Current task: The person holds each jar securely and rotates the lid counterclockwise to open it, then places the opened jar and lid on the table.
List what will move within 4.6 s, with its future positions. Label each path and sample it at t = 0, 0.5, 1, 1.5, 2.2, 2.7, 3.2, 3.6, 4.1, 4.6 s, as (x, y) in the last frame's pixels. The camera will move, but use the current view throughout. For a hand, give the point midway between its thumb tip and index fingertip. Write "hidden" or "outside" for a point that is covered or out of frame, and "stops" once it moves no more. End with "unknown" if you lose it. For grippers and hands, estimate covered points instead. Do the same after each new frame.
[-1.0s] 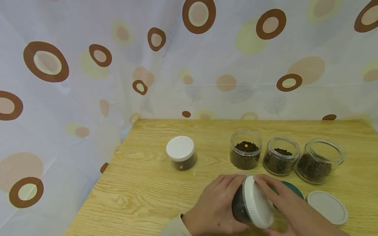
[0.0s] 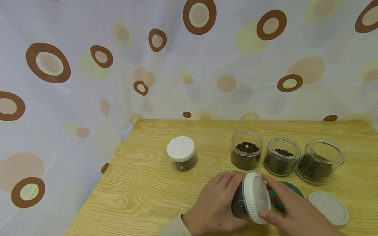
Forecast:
right hand: (261, 187) (257, 196) (261, 196) (264, 186) (259, 190) (258, 192) (266, 187) (260, 190) (258, 197) (265, 186)

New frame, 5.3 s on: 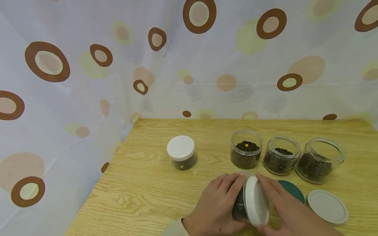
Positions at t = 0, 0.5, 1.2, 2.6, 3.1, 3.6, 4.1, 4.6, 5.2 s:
clear plastic jar of dark beans: (240, 203) (240, 203) (235, 185) (216, 149) stops
white ribbed screw lid: (258, 202) (257, 201) (264, 199) (272, 210) (272, 212) (273, 213) (272, 213) (252, 201) (216, 187)
left hand: (251, 194) (251, 196) (240, 183) (215, 145) (216, 147) (217, 152) (213, 161) (204, 173) (197, 179)
right hand: (257, 193) (256, 196) (261, 194) (270, 201) (271, 203) (271, 206) (270, 205) (249, 194) (217, 186)

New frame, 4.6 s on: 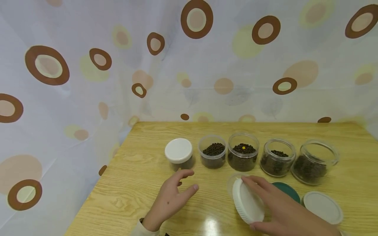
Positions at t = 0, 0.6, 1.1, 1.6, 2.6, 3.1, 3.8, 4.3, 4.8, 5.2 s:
white ribbed screw lid: (249, 202) (213, 187) (204, 186) (204, 183) (209, 183) stops
left hand: (202, 175) (195, 181) (196, 185) (198, 190) (192, 185) (175, 162) (176, 151) (180, 151) (182, 151) (182, 154)
right hand: (246, 195) (215, 187) (206, 187) (209, 186) (213, 187) (222, 186) (245, 192) stops

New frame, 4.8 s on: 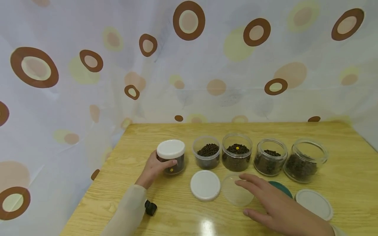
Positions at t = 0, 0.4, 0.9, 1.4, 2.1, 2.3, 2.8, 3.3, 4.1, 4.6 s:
clear plastic jar of dark beans with a yellow speck: (173, 164) (174, 168) (174, 169) (201, 186) (221, 195) (221, 194) (226, 193) (225, 199) stops
white ribbed screw lid: (171, 149) (173, 153) (175, 152) (214, 181) (237, 191) (238, 190) (242, 191) (241, 197) (238, 192) (240, 196)
left hand: (176, 153) (177, 155) (181, 156) (218, 181) (231, 189) (231, 188) (236, 188) (237, 193) (233, 189) (236, 191)
right hand: (240, 192) (239, 191) (240, 189) (238, 184) (234, 186) (236, 184) (239, 182) (237, 193) (246, 180) (241, 190)

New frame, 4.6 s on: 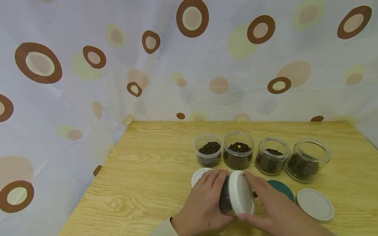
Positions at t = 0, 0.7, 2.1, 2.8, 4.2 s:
right hand: (243, 189) (243, 191) (244, 193) (249, 181) (248, 184)

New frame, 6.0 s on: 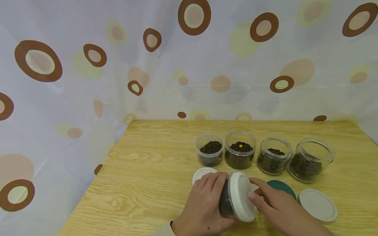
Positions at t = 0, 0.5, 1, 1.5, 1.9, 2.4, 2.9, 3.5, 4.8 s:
clear plastic jar of dark beans with a yellow speck: (226, 199) (227, 199) (227, 199) (226, 198) (227, 198) (227, 197) (228, 190) (185, 156) (179, 149)
white ribbed screw lid: (243, 197) (243, 198) (244, 199) (243, 196) (243, 197) (245, 195) (255, 188) (257, 191) (255, 193)
left hand: (237, 193) (237, 192) (238, 193) (237, 192) (238, 192) (236, 192) (234, 189) (189, 153) (181, 147)
right hand: (249, 183) (244, 189) (242, 193) (244, 185) (242, 188) (244, 188) (256, 181) (258, 182) (255, 185)

